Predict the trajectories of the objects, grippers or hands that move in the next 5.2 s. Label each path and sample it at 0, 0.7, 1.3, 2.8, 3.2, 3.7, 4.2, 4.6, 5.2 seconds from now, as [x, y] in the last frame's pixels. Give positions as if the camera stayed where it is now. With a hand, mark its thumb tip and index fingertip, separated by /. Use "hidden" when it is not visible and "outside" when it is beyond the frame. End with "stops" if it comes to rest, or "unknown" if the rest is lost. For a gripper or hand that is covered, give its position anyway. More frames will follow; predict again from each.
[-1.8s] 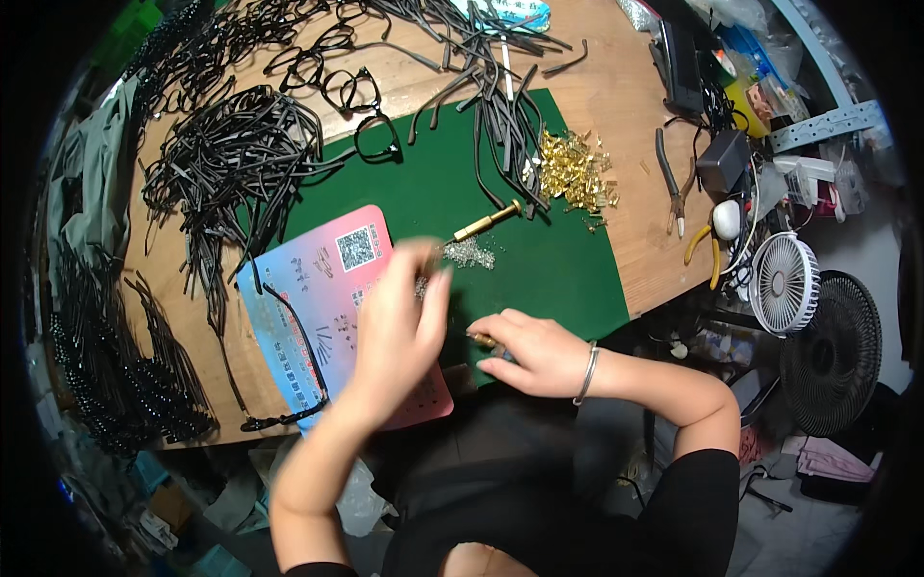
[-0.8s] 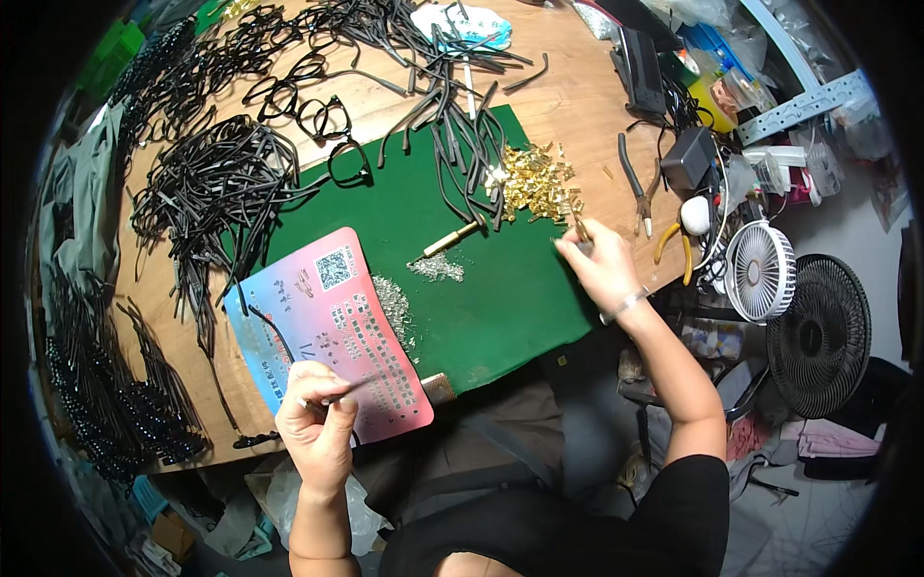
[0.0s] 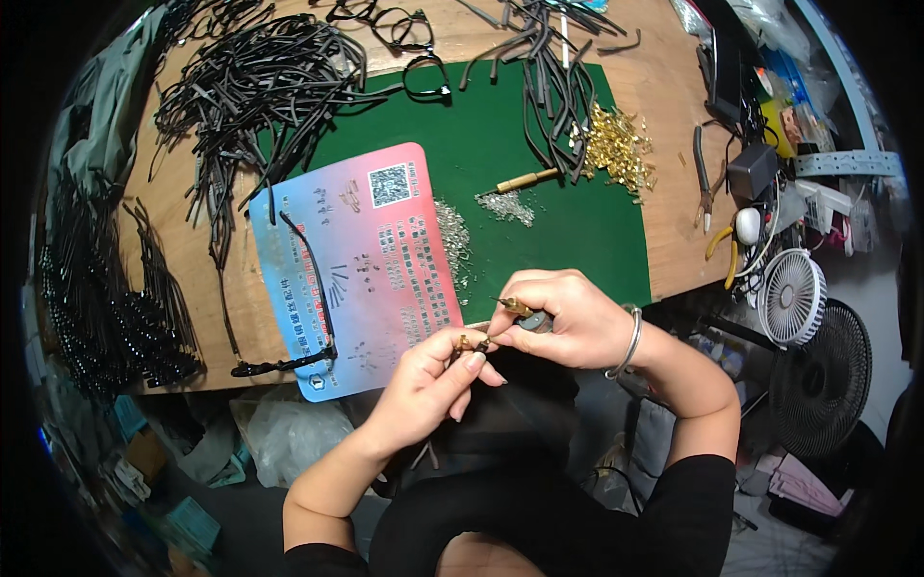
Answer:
green-handled brass screwdriver: [528, 316] [527, 330] [519, 277] [465, 327] [469, 325] [456, 325] [481, 318] [523, 293] [523, 287]
dark eyeglass temple arm: [440, 408] [450, 391] [431, 321] [428, 331] [435, 328] [430, 325] [426, 322] [413, 379] [306, 386]
left hand: [477, 353]/[491, 340] [484, 348]/[498, 327] [436, 324]/[442, 296] [435, 323]/[434, 296] [435, 322]/[434, 291] [429, 324]/[432, 291] [436, 311]/[437, 286] [429, 326]/[442, 303] [368, 347]/[366, 320]
right hand: [507, 340]/[502, 326] [481, 322]/[472, 316] [508, 308]/[521, 242] [474, 338]/[454, 316] [470, 329]/[449, 307] [458, 330]/[448, 314] [479, 328]/[464, 304] [515, 303]/[508, 272] [514, 297]/[506, 270]

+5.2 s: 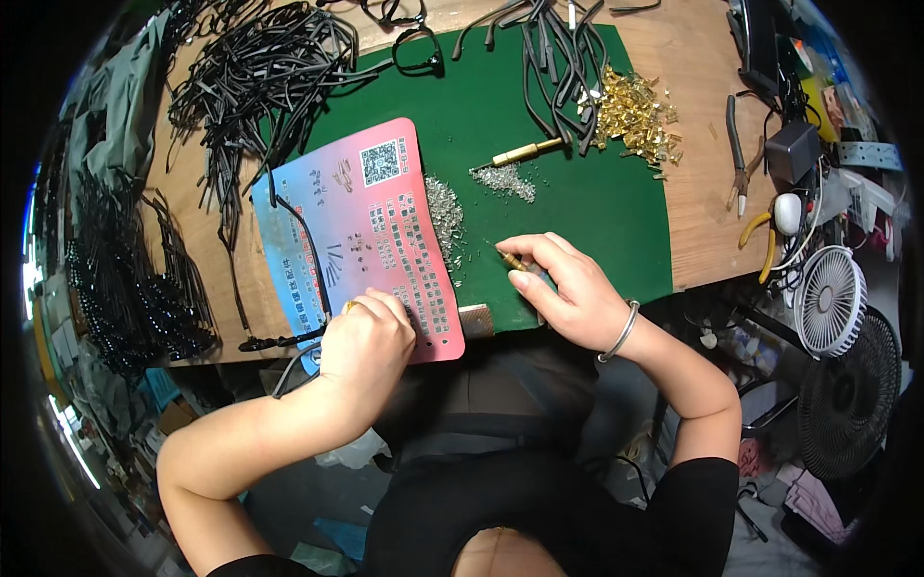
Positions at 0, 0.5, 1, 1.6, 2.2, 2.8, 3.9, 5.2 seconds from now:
green-handled brass screwdriver: [525, 267] [522, 267] [461, 312] [483, 350] [452, 313] [525, 277] [501, 337] [520, 256]
black eyeglass frame front: [413, 30] [413, 30] [413, 30] [413, 30] [413, 30] [413, 30] [454, 325] [424, 356]
dark eyeglass temple arm: [306, 361] [390, 321] [423, 335] [429, 310] [425, 298] [409, 274] [390, 345] [373, 327]
dark eyeglass temple arm: hidden hidden hidden hidden hidden hidden [358, 281] [408, 344]
left hand: [369, 323]/[367, 297] [399, 317]/[407, 284] [429, 299]/[435, 274] [428, 310]/[428, 271] [425, 301]/[428, 265] [413, 286]/[433, 266] [389, 283]/[384, 272] [409, 286]/[417, 277]
right hand: [515, 277]/[508, 248] [512, 279]/[510, 247] [455, 323]/[440, 293] [449, 308]/[436, 295] [441, 305]/[437, 291] [509, 295]/[512, 261] [492, 340]/[494, 319] [506, 274]/[483, 239]

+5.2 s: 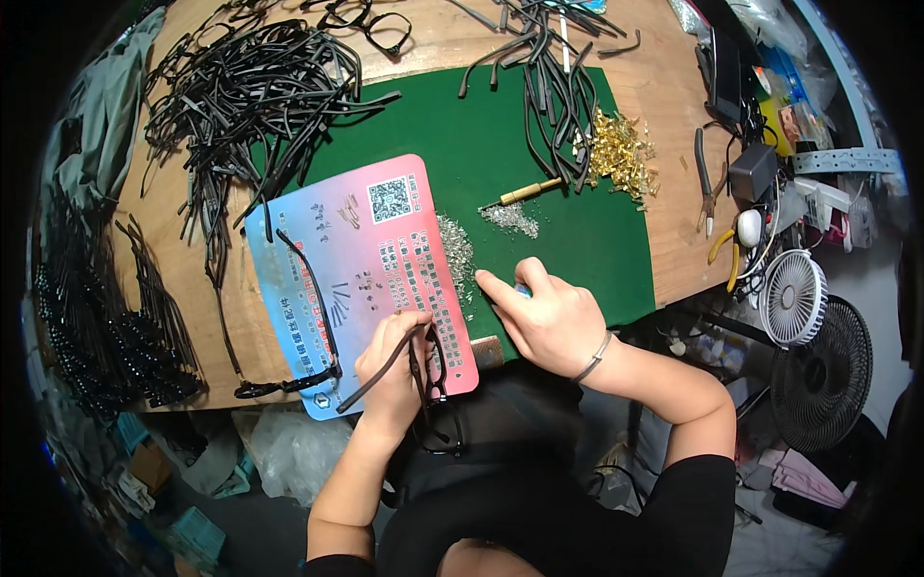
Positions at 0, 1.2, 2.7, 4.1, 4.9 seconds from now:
green-handled brass screwdriver: [521, 290] hidden hidden hidden [499, 364]
black eyeglass frame front: [437, 392] [432, 399] [424, 327] [424, 307] [426, 305]
dark eyeglass temple arm: [381, 368] [367, 293] [343, 269] [324, 243] [333, 233]
dark eyeglass temple arm: [419, 382] [407, 393] [358, 407] [403, 448] [407, 445]
left hand: [415, 325]/[423, 316] [428, 318]/[428, 311] [400, 329]/[406, 323] [441, 383]/[441, 379] [437, 377]/[439, 377]
right hand: [508, 308]/[487, 276] [479, 353]/[450, 327] [509, 299]/[496, 265] [515, 329]/[491, 299] [490, 385]/[463, 371]

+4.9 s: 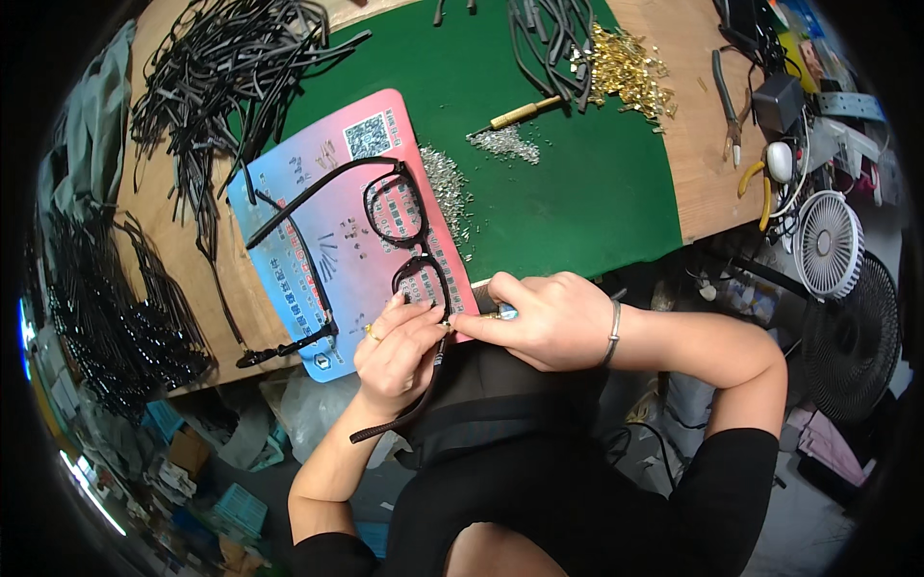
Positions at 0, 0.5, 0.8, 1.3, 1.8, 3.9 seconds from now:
green-handled brass screwdriver: [507, 310] [486, 299] [491, 301] [526, 275] [531, 267] [556, 266]
black eyeglass frame front: [420, 250] [418, 251] [422, 248] [333, 492] [254, 366] [274, 334]
dark eyeglass temple arm: [318, 185] [313, 186] [317, 178] [234, 411] [198, 313] [203, 282]
dark eyeglass temple arm: [414, 404] [412, 406] [413, 400] [346, 320] [286, 233] [295, 229]
left hand: [441, 328]/[441, 327] [442, 329]/[437, 331] [444, 327]/[440, 331] [386, 493]/[369, 502] [325, 313]/[311, 309] [511, 328]/[519, 294]
right hand: [498, 334]/[467, 320] [486, 327]/[469, 305] [495, 329]/[466, 301] [523, 290]/[503, 253] [522, 280]/[506, 252] [519, 282]/[516, 267]

